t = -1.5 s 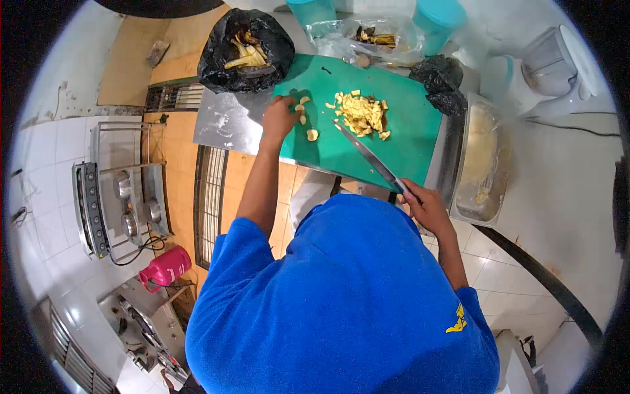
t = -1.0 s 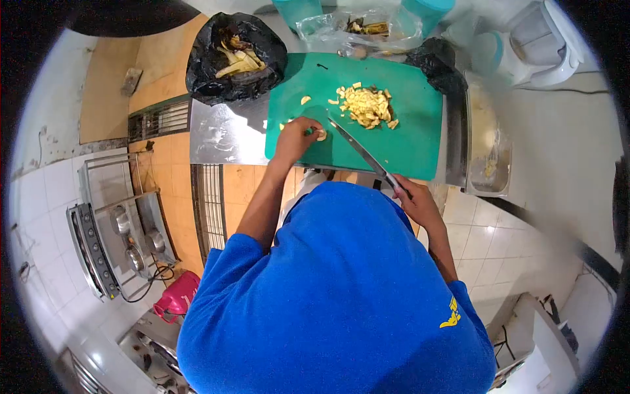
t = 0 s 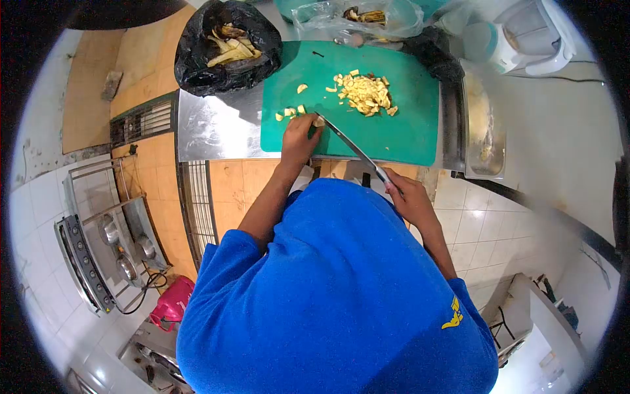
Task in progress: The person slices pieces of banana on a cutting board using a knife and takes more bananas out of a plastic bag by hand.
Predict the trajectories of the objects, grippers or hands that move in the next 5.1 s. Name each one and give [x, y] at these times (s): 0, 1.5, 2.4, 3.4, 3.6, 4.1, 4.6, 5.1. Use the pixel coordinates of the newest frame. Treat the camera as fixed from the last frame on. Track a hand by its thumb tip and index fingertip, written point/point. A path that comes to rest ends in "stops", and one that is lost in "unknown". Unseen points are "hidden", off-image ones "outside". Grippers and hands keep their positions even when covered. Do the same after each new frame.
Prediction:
long kitchen knife: [357, 151] [357, 148] [361, 149] [370, 156] [362, 153] [357, 150] [368, 153] [355, 150]
right hand: [388, 184]/[384, 166] [385, 181]/[383, 161] [394, 184]/[391, 163] [401, 190]/[399, 170] [393, 187]/[391, 166] [383, 181]/[381, 159] [401, 189]/[399, 169] [385, 184]/[383, 164]

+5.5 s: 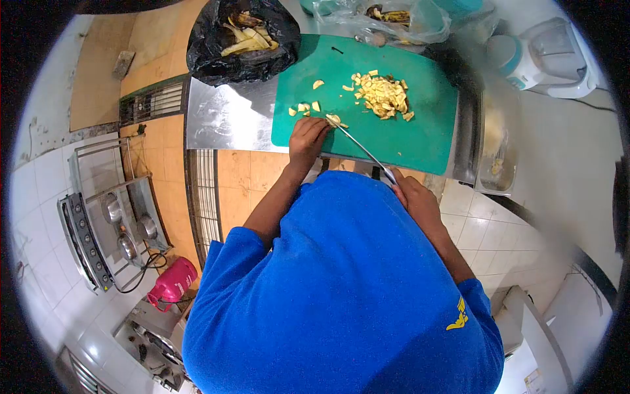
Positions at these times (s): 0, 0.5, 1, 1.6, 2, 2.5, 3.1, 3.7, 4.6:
long kitchen knife: [365, 151] [377, 160] [369, 157] [369, 156] [367, 155] [392, 167] [436, 151] [450, 145] [387, 151]
thick peeled banana chunk: [333, 119] [334, 121] [334, 121] [334, 120] [333, 120] [334, 122] [339, 123] [344, 124] [361, 108]
left hand: [328, 128]/[326, 123] [328, 129]/[325, 123] [327, 129]/[324, 123] [327, 129]/[324, 123] [328, 129]/[325, 123] [327, 129]/[322, 116] [391, 116]/[402, 113] [385, 95]/[387, 86] [270, 99]/[272, 92]
right hand: [392, 190]/[393, 167] [407, 200]/[406, 178] [399, 195]/[397, 175] [396, 194]/[396, 173] [396, 193]/[395, 173] [422, 206]/[421, 187] [451, 191]/[454, 171] [463, 191]/[469, 174] [405, 183]/[405, 169]

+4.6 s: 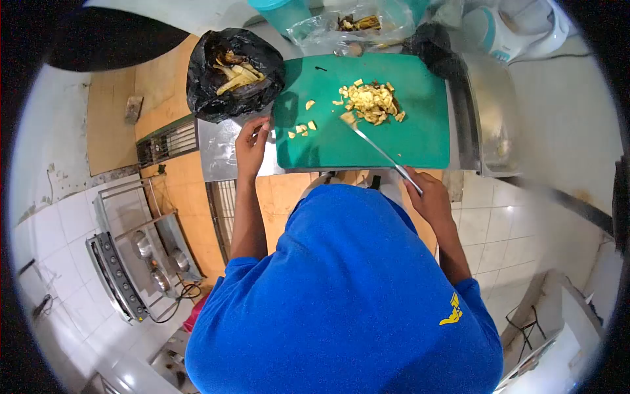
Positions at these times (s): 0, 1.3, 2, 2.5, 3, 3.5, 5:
long kitchen knife: [384, 155] [394, 153] [370, 156] [366, 155] [363, 154] [373, 158] [404, 141]
small banana piece: [312, 125] [312, 125] [314, 127] [325, 123] [325, 125] [326, 124] hidden
left hand: [267, 126]/[268, 120] [302, 142]/[300, 135] [317, 133]/[311, 122] [324, 130]/[322, 124] [322, 129]/[322, 126] [320, 131]/[317, 126] [324, 130]/[328, 122]
right hand: [406, 182]/[405, 168] [419, 190]/[419, 173] [398, 185]/[396, 168] [393, 182]/[392, 169] [389, 182]/[387, 167] [402, 191]/[401, 174] [440, 180]/[439, 161]

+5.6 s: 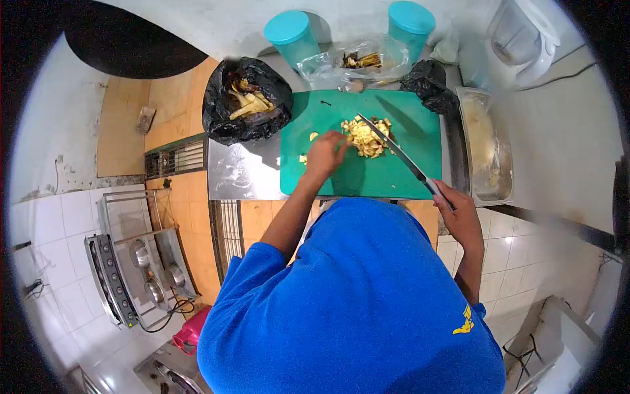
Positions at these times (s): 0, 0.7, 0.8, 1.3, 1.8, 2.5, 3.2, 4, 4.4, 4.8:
long kitchen knife: [407, 161] [367, 173] [366, 173] [367, 174] [368, 176] [368, 178] [374, 181] [370, 177] [354, 179] [348, 180]
half-moon banana slice: [313, 136] [331, 149] [331, 148] [330, 149] [331, 149] [330, 148] [330, 149] hidden hidden hidden
bunch of small banana pieces: [303, 159] hidden hidden hidden hidden hidden hidden [306, 159] [321, 155] [319, 153]
left hand: [345, 144]/[343, 138] [331, 155]/[325, 148] [332, 155]/[327, 148] [329, 153]/[328, 147] [328, 154]/[326, 149] [328, 155]/[324, 150] [325, 155]/[324, 148] [309, 163]/[308, 152] [320, 158]/[318, 151] [317, 157]/[316, 151]
right hand: [435, 196]/[434, 180] [386, 196]/[386, 182] [386, 196]/[386, 182] [384, 203]/[381, 180] [393, 211]/[388, 187] [395, 212]/[390, 189] [406, 215]/[401, 192] [383, 210]/[385, 187] [376, 216]/[374, 192] [372, 212]/[367, 188]

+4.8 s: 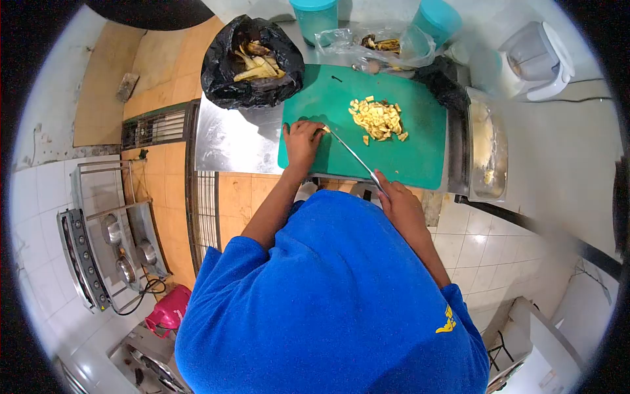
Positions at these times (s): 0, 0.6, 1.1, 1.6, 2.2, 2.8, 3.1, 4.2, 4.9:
long kitchen knife: [358, 160] [361, 165] [359, 162] [357, 162] [378, 186] [383, 148] [377, 151] [376, 144] [395, 162]
bunch of small banana pieces: [325, 129] [328, 130] [327, 128] [326, 127] [331, 132] [333, 135] [330, 132] [309, 134] [309, 134]
left hand: [321, 133]/[321, 127] [325, 135]/[323, 127] [325, 135]/[322, 129] [325, 134]/[322, 129] [327, 137]/[324, 124] [337, 140]/[330, 125] [331, 140]/[325, 120] [306, 134]/[291, 117] [330, 139]/[338, 124]
right hand: [379, 195]/[377, 170] [384, 208]/[382, 184] [380, 203]/[378, 178] [378, 203]/[376, 177] [399, 223]/[398, 200] [413, 182]/[407, 159] [413, 177]/[404, 157] [415, 169]/[403, 149] [433, 190]/[423, 171]

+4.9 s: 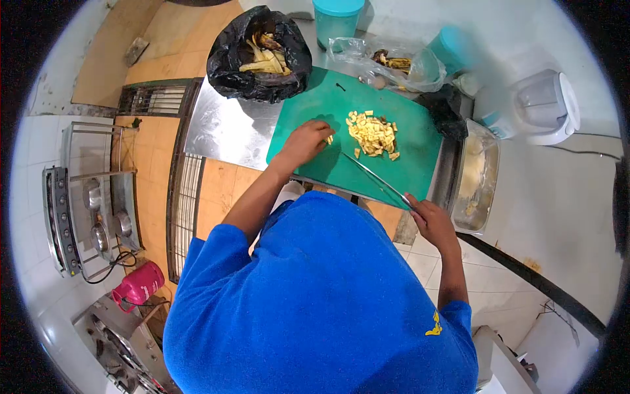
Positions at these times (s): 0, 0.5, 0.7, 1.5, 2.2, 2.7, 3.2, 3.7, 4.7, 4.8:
long kitchen knife: [382, 180] [354, 179] [370, 173] [354, 168] [351, 172] [347, 171] [345, 172] [346, 169] [344, 170] [349, 176]
bunch of small banana pieces: [302, 137] [302, 137] [302, 137] [308, 135] [320, 132] stops
left hand: [322, 145]/[333, 132] [306, 123]/[312, 111] [292, 141]/[295, 126] [314, 135]/[316, 129] [317, 135]/[317, 127] [315, 134]/[317, 130] stops
right hand: [414, 213]/[408, 194] [376, 214]/[374, 194] [381, 216]/[385, 195] [367, 209]/[372, 189] [364, 206]/[366, 185] [358, 203]/[360, 182] [363, 212]/[362, 188] [361, 210]/[365, 187] [357, 208]/[359, 185] [364, 215]/[366, 190]

